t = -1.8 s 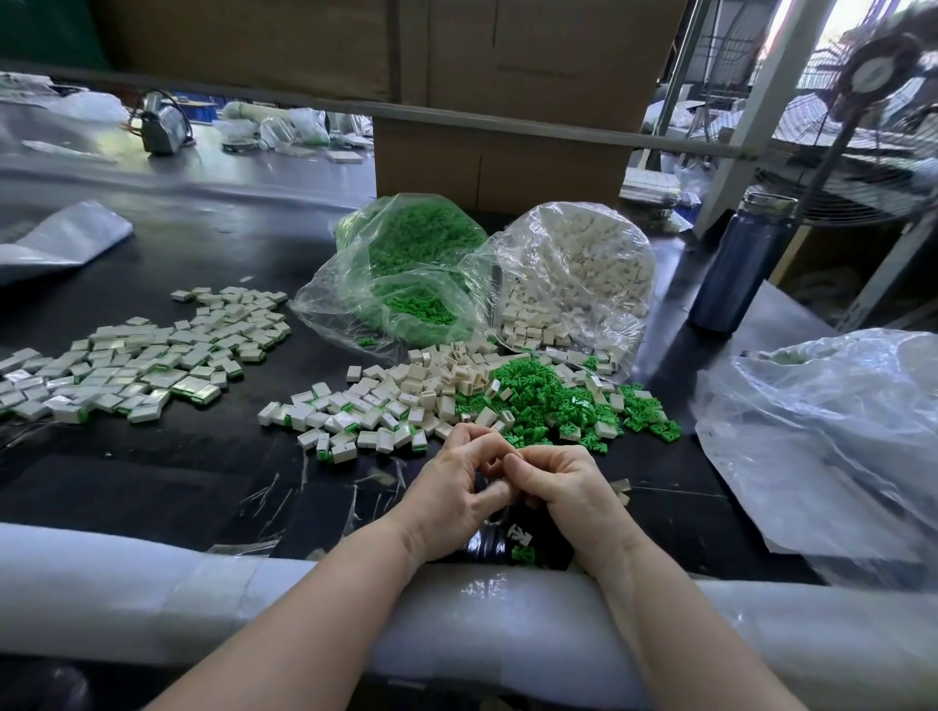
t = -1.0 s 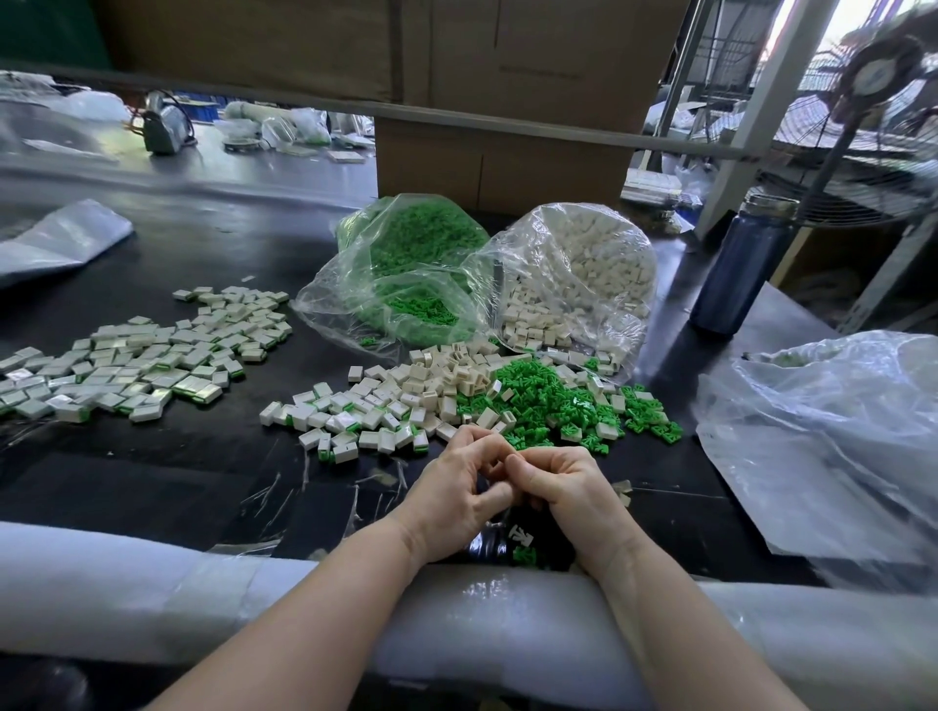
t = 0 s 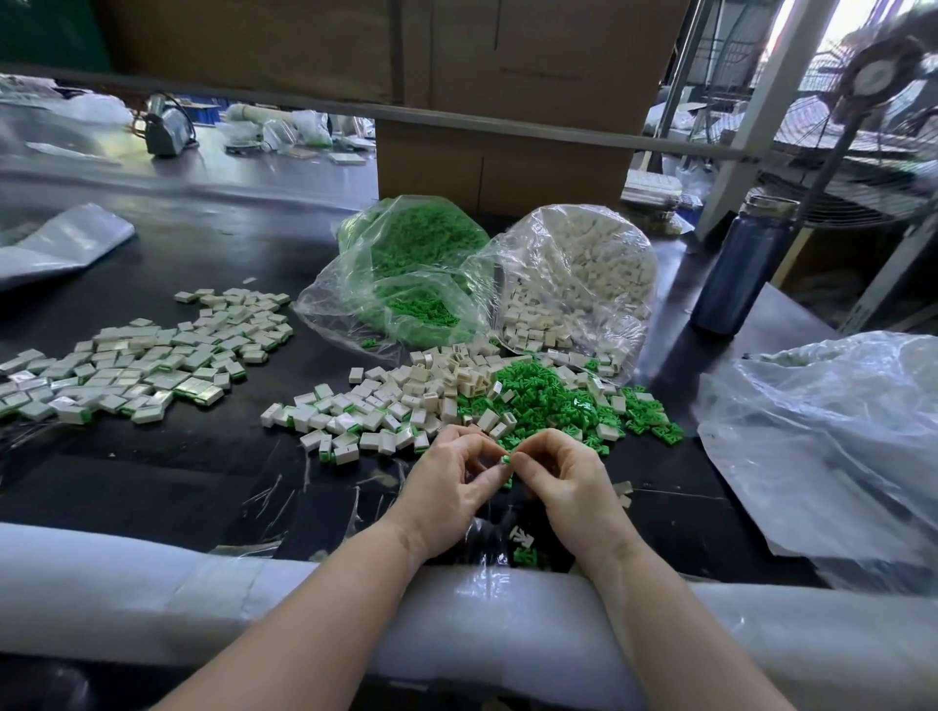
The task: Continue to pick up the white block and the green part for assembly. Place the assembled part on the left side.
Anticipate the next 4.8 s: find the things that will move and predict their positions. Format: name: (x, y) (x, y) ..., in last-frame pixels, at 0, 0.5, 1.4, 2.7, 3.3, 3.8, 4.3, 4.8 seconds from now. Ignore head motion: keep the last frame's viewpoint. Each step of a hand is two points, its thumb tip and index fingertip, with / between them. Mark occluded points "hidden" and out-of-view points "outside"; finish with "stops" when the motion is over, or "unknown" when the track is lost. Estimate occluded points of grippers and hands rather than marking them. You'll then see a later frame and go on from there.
white block with green insert: (503, 460) (421, 430) (380, 452) stops
small white block: hidden (447, 433) (476, 444) (491, 460) (500, 465) (502, 483) (500, 462) (500, 470)
small green plastic part: hidden (506, 480) (507, 478) (518, 450) (506, 457) (508, 473) (513, 461) (508, 465)
left hand: (513, 464)/(511, 458) (423, 423)/(426, 396) (481, 452)/(478, 442) (502, 464)/(504, 449) (502, 465)/(507, 456) (505, 481)/(514, 477) (505, 464)/(510, 454) (500, 460)/(510, 467)
right hand: (507, 454)/(506, 460) (534, 447)/(535, 452) (493, 481)/(498, 468) (516, 452)/(517, 448) (506, 462)/(504, 462) (504, 479)/(507, 474) (511, 454)/(511, 456) (507, 465)/(508, 474)

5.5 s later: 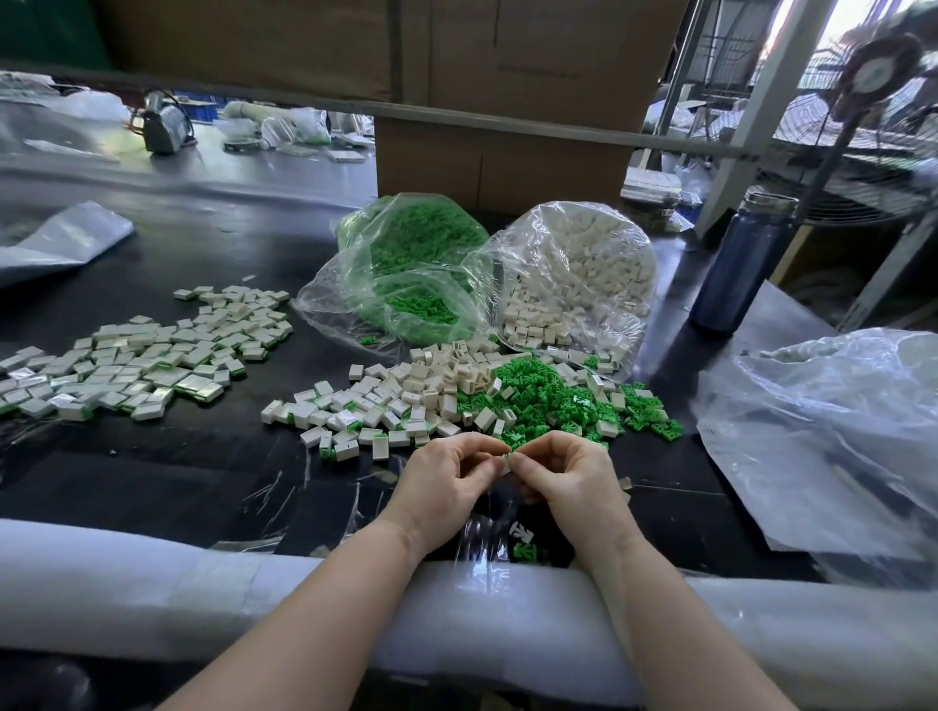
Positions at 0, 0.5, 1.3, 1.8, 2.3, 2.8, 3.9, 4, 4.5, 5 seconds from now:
white block with green insert: (381, 447) (381, 447) (381, 447) (381, 447) (381, 447) (381, 447) (381, 447) (381, 447) (364, 450) (363, 453)
small white block: (503, 463) (490, 460) hidden hidden hidden hidden (479, 442) (454, 427) hidden hidden
small green plastic part: (507, 460) (498, 460) hidden hidden hidden hidden (477, 446) (456, 433) hidden hidden
left hand: (502, 459)/(514, 452) (493, 463)/(505, 459) (512, 476)/(528, 462) (514, 483)/(526, 474) (511, 479)/(527, 472) (521, 488)/(526, 478) (480, 445)/(490, 424) (451, 431)/(461, 403) (447, 435)/(420, 394) (471, 441)/(461, 417)
right hand: (503, 457)/(508, 462) (500, 459)/(501, 462) (492, 458)/(479, 466) (495, 457)/(484, 477) (494, 457)/(479, 474) (497, 458)/(489, 482) (521, 442)/(524, 451) (525, 442)/(528, 450) (541, 449)/(539, 450) (525, 461)/(524, 452)

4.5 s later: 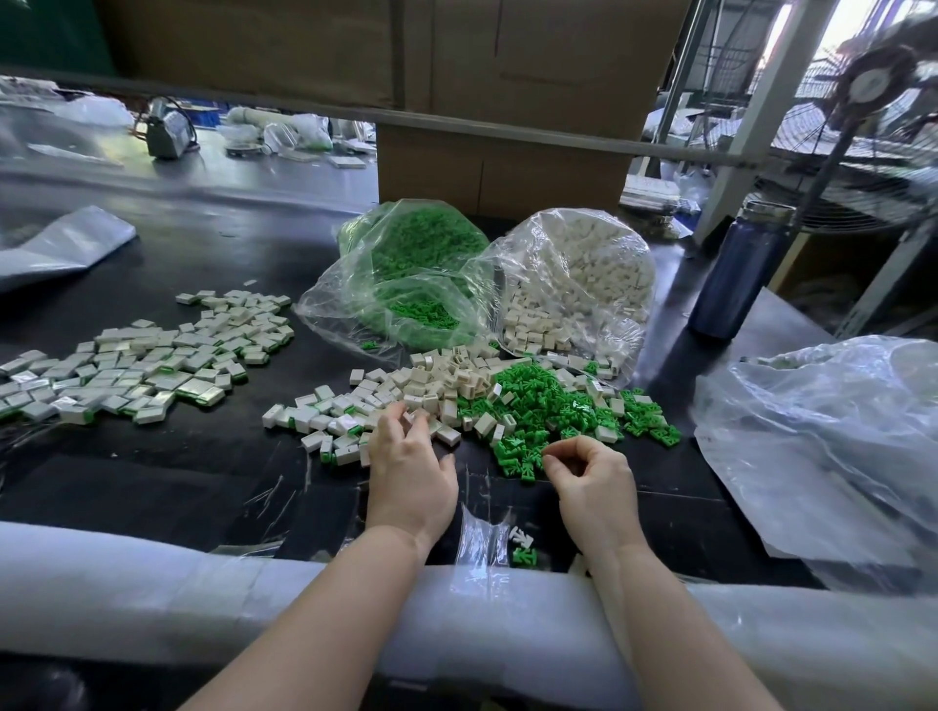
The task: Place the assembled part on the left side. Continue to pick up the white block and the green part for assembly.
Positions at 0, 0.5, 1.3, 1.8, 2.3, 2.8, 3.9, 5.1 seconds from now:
small white block: (447, 435) (459, 444) (472, 462) (476, 455) (489, 463) (492, 466) (493, 465) (499, 485)
small green plastic part: (528, 474) (527, 471) (526, 450) (514, 448) (505, 461) (504, 463) (508, 465) (505, 481)
left hand: (448, 440)/(421, 399) (471, 446)/(461, 422) (476, 461)/(483, 444) (488, 461)/(492, 444) (497, 462)/(501, 451) (499, 466)/(504, 458) (502, 470)/(507, 455) (502, 471)/(506, 471)
right hand: (540, 454)/(539, 455) (525, 466)/(524, 457) (526, 451)/(521, 453) (514, 456)/(505, 449) (506, 463)/(507, 458) (502, 468)/(505, 463) (503, 465)/(507, 466) (504, 476)/(506, 488)

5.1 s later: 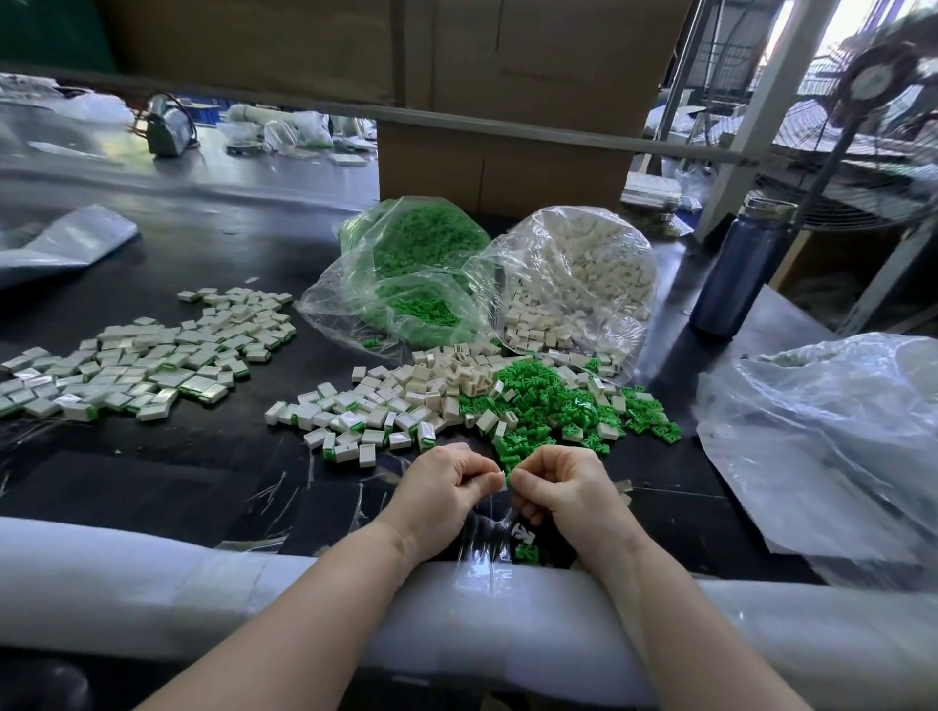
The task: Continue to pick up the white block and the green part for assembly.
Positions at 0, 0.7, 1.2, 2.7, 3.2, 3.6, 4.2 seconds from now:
small green plastic part: (507, 478) (506, 463) (511, 465) hidden hidden hidden (504, 458)
left hand: (504, 467)/(508, 468) (506, 463)/(513, 457) (509, 465)/(520, 462) (517, 479)/(525, 479) (516, 474)/(526, 469) (511, 484)/(526, 479) (509, 463)/(513, 459)
right hand: (506, 473)/(508, 484) (500, 465)/(509, 471) (506, 442)/(484, 458) (493, 458)/(477, 480) (500, 457)/(475, 476) (496, 463)/(481, 480) (507, 448)/(496, 447)

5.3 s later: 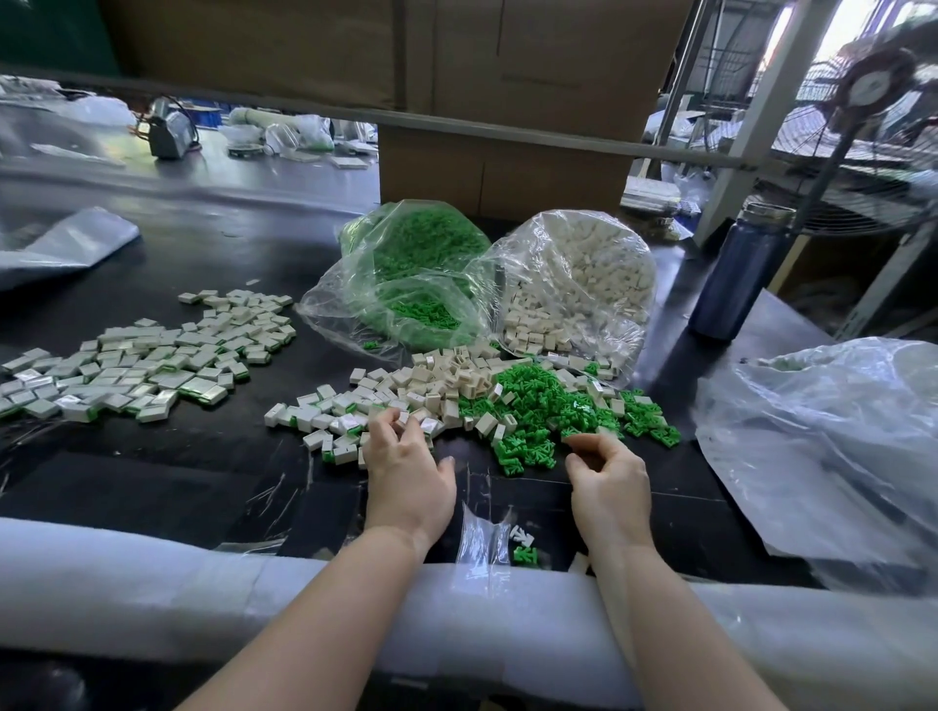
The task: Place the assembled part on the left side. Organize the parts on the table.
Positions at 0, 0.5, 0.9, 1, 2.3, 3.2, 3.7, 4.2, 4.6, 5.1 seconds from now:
bunch of assembled white-green blocks: (327, 424) (327, 424) (326, 422) (326, 422) (307, 417) (299, 417) stops
bunch of loose white blocks: (437, 383) (437, 383) (437, 383) (437, 383) (448, 383) (453, 389) (467, 407) stops
left hand: (449, 443)/(414, 407) (460, 444)/(426, 392) (455, 447)/(403, 398) (457, 448)/(403, 396) (435, 405)/(405, 363) (465, 422)/(456, 398) (413, 432)/(446, 386) (437, 405)/(443, 394) (457, 429)/(429, 411) (454, 431)/(442, 420)
right hand: (570, 451)/(562, 439) (562, 454)/(580, 416) (556, 455)/(567, 417) (552, 455)/(566, 415) (521, 451)/(527, 408) (530, 450)/(518, 412) (559, 450)/(537, 422) (551, 453)/(532, 441) (545, 453)/(528, 450) (544, 453)/(527, 451)

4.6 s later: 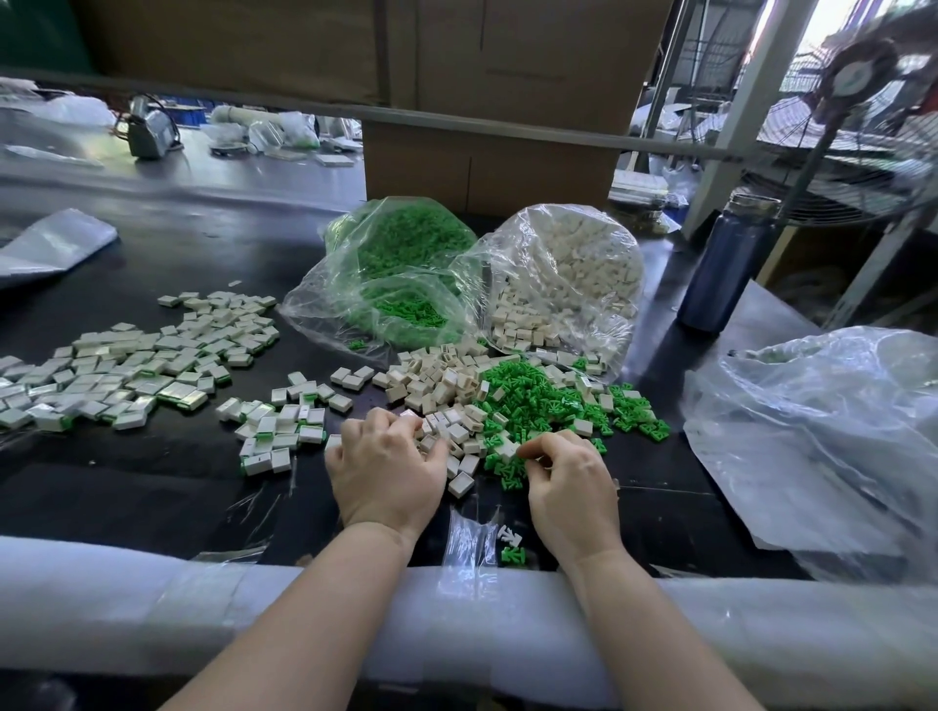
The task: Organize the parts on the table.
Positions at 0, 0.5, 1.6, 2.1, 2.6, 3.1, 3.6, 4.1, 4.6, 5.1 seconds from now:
small white block: (460, 484) (460, 484) (460, 484) (460, 484) (460, 484) (460, 484) (460, 484) (471, 477) (482, 470) (481, 443)
small green plastic part: hidden hidden hidden hidden hidden (510, 481) (510, 481) (498, 469) (494, 470) (512, 453)
left hand: (443, 428)/(415, 411) (440, 431)/(428, 420) (403, 432)/(382, 422) (387, 496)/(397, 424) (398, 442)/(406, 433) (386, 451)/(373, 426) (468, 450)/(456, 452) (488, 466)/(469, 458) (484, 449)/(482, 440) (485, 447)/(498, 424)
right hand: (532, 451)/(516, 448) (532, 451)/(515, 449) (531, 452)/(515, 452) (530, 450)/(513, 450) (531, 449)/(514, 450) (531, 451)/(514, 450) (513, 460)/(517, 464) (490, 463)/(508, 464) (498, 458)/(503, 458) (522, 448)/(508, 449)

